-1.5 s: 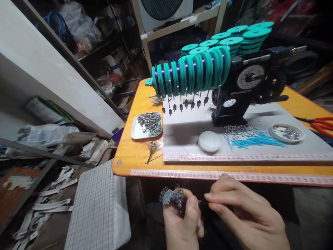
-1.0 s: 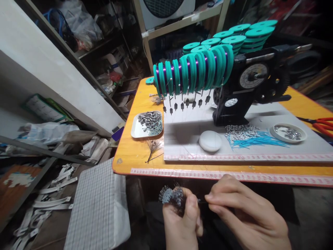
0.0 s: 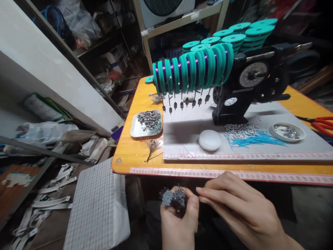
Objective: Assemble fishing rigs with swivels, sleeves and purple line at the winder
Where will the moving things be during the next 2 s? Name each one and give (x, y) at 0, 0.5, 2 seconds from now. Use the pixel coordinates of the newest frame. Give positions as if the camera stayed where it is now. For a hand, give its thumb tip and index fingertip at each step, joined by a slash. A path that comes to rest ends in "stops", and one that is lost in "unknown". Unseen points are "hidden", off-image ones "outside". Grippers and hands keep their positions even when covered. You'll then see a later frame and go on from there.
bundle of gray sleeves: (167, 199) (170, 210) hidden
dark bunch of swivel rigs: (180, 199) (182, 207) (136, 146)
left hand: (195, 192)/(194, 200) (195, 198)/(195, 200) (145, 127)/(143, 128)
right hand: (209, 195)/(197, 192) (210, 203)/(194, 189) (189, 175)/(187, 185)

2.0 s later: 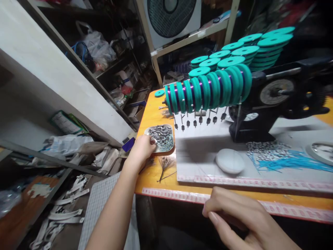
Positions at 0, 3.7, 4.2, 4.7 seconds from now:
fanned bunch of swivel rigs: (164, 165) (190, 204) (213, 227) (213, 223)
left hand: (156, 142)/(154, 144) (181, 204)/(182, 203) unknown

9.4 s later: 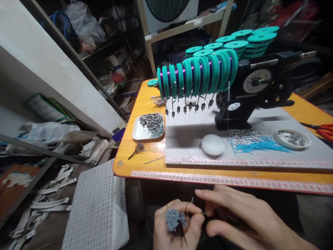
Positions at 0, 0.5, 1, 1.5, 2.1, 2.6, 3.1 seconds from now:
bundle of gray sleeves: (172, 219) (173, 218) (149, 196) (127, 176) (141, 144) (167, 167) (174, 188)
fanned bunch of swivel rigs: (184, 219) (185, 219) (183, 219) (133, 180) (155, 151) stops
right hand: (212, 218)/(197, 196) (212, 210)/(202, 215) (215, 211)/(203, 205) (202, 208)/(202, 221) (197, 193)/(196, 203) (190, 177)/(185, 184) (194, 197)/(184, 196)

